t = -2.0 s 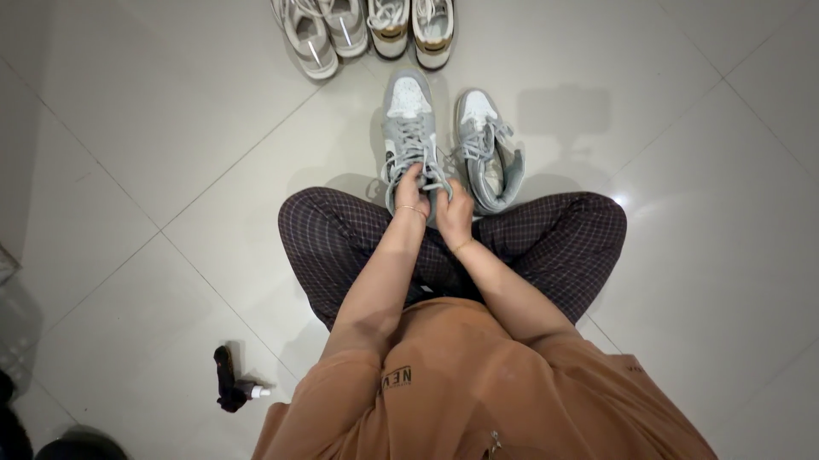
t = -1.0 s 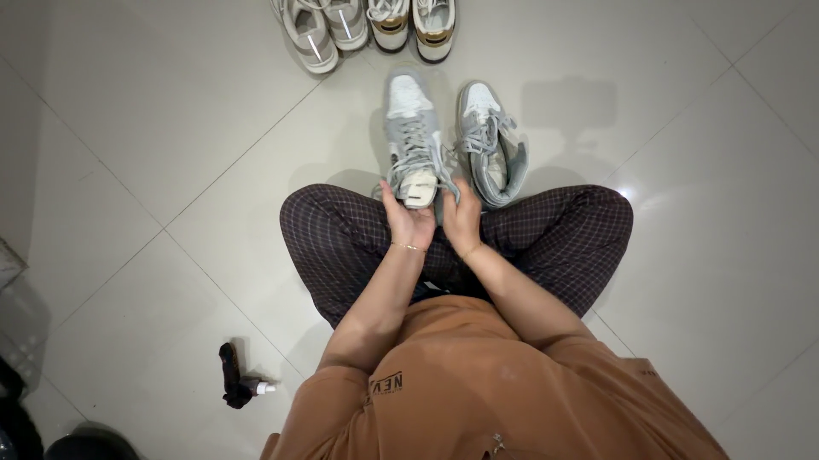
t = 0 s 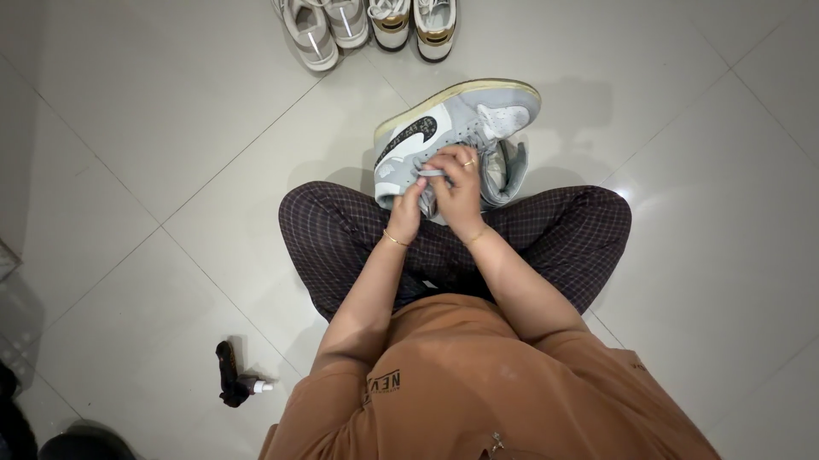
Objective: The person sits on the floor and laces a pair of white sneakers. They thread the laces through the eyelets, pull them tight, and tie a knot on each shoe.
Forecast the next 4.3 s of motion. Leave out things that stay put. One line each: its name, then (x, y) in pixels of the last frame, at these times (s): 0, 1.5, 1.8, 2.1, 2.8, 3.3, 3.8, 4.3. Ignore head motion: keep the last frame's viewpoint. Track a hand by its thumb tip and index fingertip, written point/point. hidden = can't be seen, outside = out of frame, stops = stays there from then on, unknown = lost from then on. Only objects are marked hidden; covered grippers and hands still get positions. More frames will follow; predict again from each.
grey and white high-top sneaker: (445, 135) (444, 148) (442, 143) (446, 147) (463, 153) (468, 161) (462, 170) (456, 168)
grey shoelace: (438, 169) (441, 186) (443, 176) (449, 174) (441, 187) (442, 197) (452, 207) (455, 196)
left hand: (421, 181)/(426, 170) (427, 201)/(434, 195) (411, 189)/(422, 185) (418, 196)/(422, 186) (418, 206)/(429, 196) (435, 218)/(439, 208) (438, 222)/(435, 209) (428, 217)/(423, 209)
right hand: (430, 171)/(431, 165) (436, 189)/(436, 176) (443, 186)/(439, 186) (474, 176)/(465, 179) (438, 174)/(435, 177) (446, 191)/(447, 191) (457, 211)/(456, 207) (452, 203)/(459, 213)

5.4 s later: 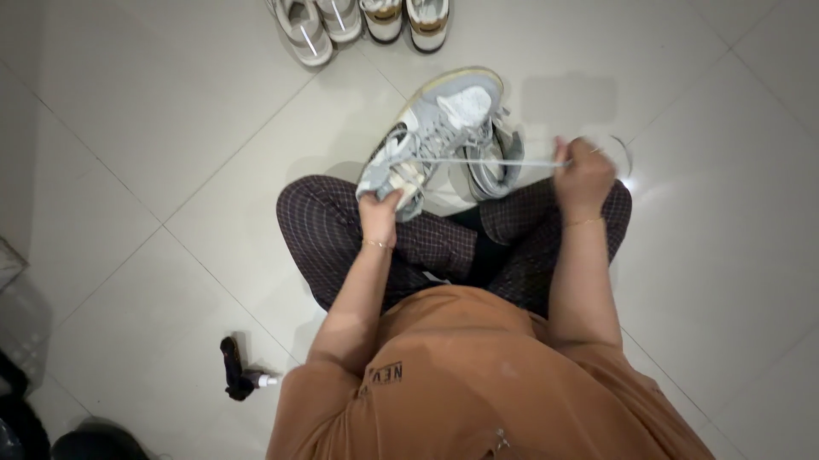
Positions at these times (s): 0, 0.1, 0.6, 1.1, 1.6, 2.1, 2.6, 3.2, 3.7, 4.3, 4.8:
grey and white high-top sneaker: (426, 135) (426, 140) (433, 143) (429, 144) (428, 139) (428, 134) (425, 140) (423, 139) (425, 142) (427, 143) (442, 141)
grey shoelace: (471, 161) (472, 164) (433, 161) (455, 172) (426, 176) (438, 153) (415, 163) (419, 170) (450, 173) (445, 156) (447, 154)
left hand: (400, 190)/(390, 176) (401, 190)/(393, 179) (408, 197)/(403, 184) (406, 190)/(398, 181) (409, 192)/(403, 184) (402, 187)/(396, 177) (409, 195)/(403, 188) (409, 194)/(402, 188) (407, 195)/(399, 188) (410, 194)/(401, 186) (389, 169)/(404, 163)
right hand: (545, 146)/(560, 161) (545, 155)/(558, 164) (420, 188)/(427, 183) (482, 176)/(487, 182) (425, 177)/(429, 164) (464, 162)/(471, 157) (430, 160)/(425, 153) (419, 160)/(410, 153) (467, 207)/(469, 203) (436, 174)/(440, 168) (427, 192)/(435, 191)

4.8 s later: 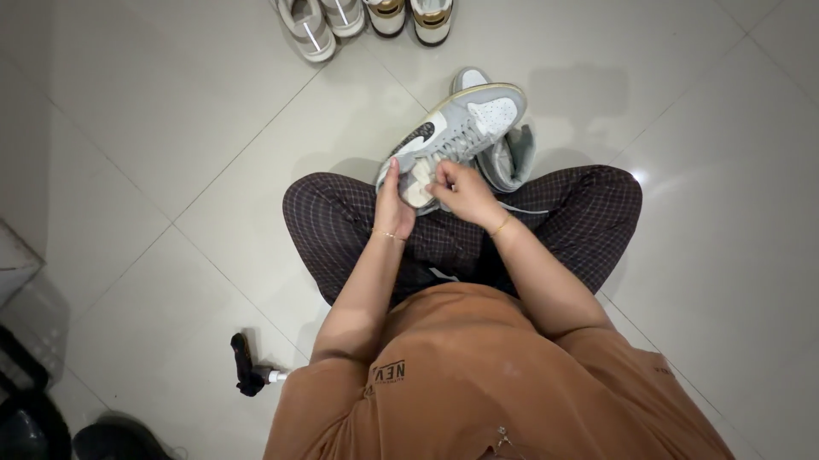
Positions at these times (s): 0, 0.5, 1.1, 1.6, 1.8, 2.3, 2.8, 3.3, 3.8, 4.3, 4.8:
grey and white high-top sneaker: (448, 138) (445, 127) (455, 143) (422, 134) (422, 139) (430, 141) (419, 145) (418, 145) (455, 149) (460, 135) (436, 137)
grey shoelace: (453, 151) (455, 148) (479, 160) (456, 148) (445, 149) (448, 156) (447, 163) (431, 161) (460, 170) (469, 154) (472, 156)
left hand: (394, 167)/(410, 160) (388, 177)/(396, 158) (396, 178)/(403, 164) (394, 175)/(388, 156) (398, 178)/(391, 159) (398, 181)/(393, 160) (375, 177)/(376, 162) (375, 183)/(375, 166) (394, 181)/(402, 172) (387, 159)/(398, 148) (368, 162)/(376, 146)
right hand: (432, 189)/(441, 188) (506, 152)/(490, 153) (553, 155)/(543, 160) (516, 161)/(520, 149) (434, 171)/(439, 158) (469, 155)/(471, 161) (488, 214)/(497, 205) (417, 189)/(423, 181) (455, 179)/(473, 186) (493, 160)/(498, 170) (531, 167)/(533, 185)

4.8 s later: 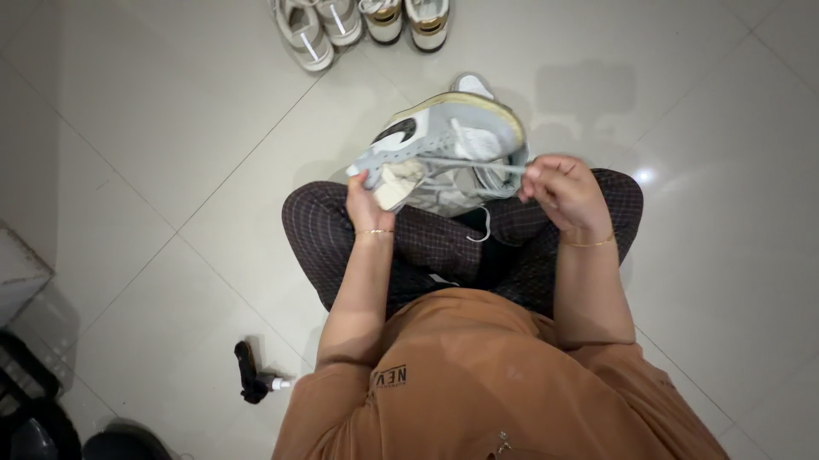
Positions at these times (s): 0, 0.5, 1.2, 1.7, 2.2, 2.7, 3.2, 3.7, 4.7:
grey and white high-top sneaker: (433, 143) (364, 127) (433, 150) (442, 143) (446, 154) (444, 154) (445, 143) (432, 139) (437, 141)
grey shoelace: (466, 164) (390, 140) (448, 158) (448, 153) (456, 169) (452, 167) (443, 158) (431, 170) (455, 180)
left hand: (364, 170)/(372, 153) (333, 166)/(336, 151) (382, 191)/(404, 171) (413, 195)/(427, 175) (424, 204)/(420, 185) (423, 213)/(422, 190) (386, 170)/(406, 163) (379, 178)/(395, 165) (374, 168)/(396, 151)
right hand: (525, 175)/(528, 192) (558, 217)/(590, 227) (476, 132)/(521, 95) (435, 172)/(439, 155) (442, 188)/(444, 181) (432, 183)/(442, 177) (417, 214)/(430, 200) (453, 190)/(439, 183) (506, 214)/(496, 225)

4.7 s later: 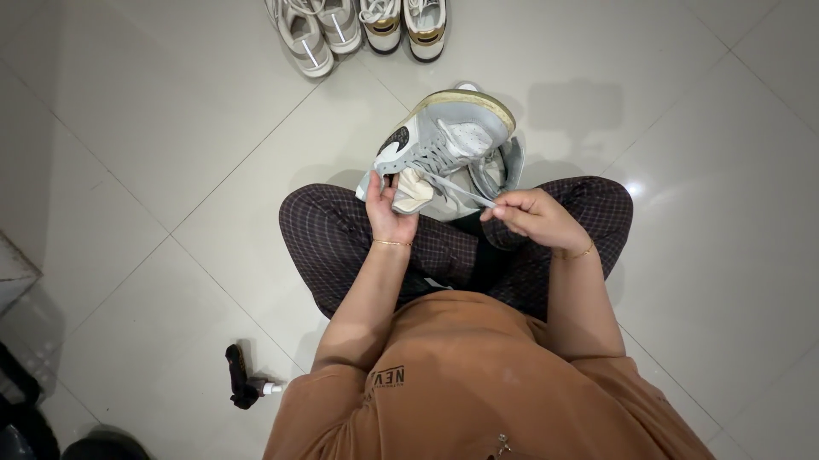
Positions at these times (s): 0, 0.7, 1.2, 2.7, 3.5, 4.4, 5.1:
grey shoelace: (450, 183) (453, 177) (442, 169) (449, 178) (422, 151) (448, 152) (470, 163)
left hand: (371, 172)/(392, 156) (391, 182)/(414, 167) (372, 179)/(401, 161) (369, 181)/(397, 166) (423, 202)/(421, 175) (438, 204)/(434, 181) (425, 193)/(421, 167)
right hand: (501, 215)/(491, 226) (459, 196)/(465, 186) (438, 185)/(443, 185) (464, 198)/(485, 208) (441, 197)/(454, 177) (441, 191)/(447, 176) (529, 152)/(540, 163)

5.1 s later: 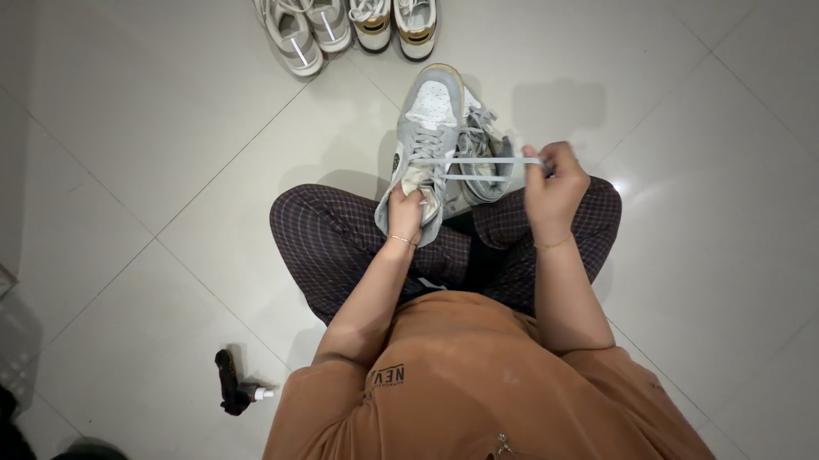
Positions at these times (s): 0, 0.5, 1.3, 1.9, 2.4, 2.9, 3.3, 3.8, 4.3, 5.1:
grey and white high-top sneaker: (425, 148) (391, 149) (443, 156) (452, 163) (442, 152) (414, 146) (425, 148) (463, 170) (437, 164) (450, 171)
grey shoelace: (467, 161) (456, 174) (448, 161) (471, 175) (489, 173) (488, 167) (508, 176) (547, 219) (471, 182) (479, 184)
left hand: (421, 191)/(417, 166) (402, 190)/(393, 162) (429, 195)/(431, 183) (433, 196)/(433, 188) (408, 157)/(437, 154) (385, 155)/(404, 147) (393, 153)/(417, 145) (432, 174)/(445, 169) (410, 168)/(428, 165) (441, 184)/(451, 177)
right hand: (526, 151)/(537, 162) (558, 198)/(576, 199) (440, 188)/(457, 182) (479, 205)/(496, 208) (531, 183)/(538, 191) (544, 165)/(563, 189) (594, 176)/(603, 203) (672, 203)/(651, 233) (485, 241)/(487, 218) (458, 194)/(471, 185)

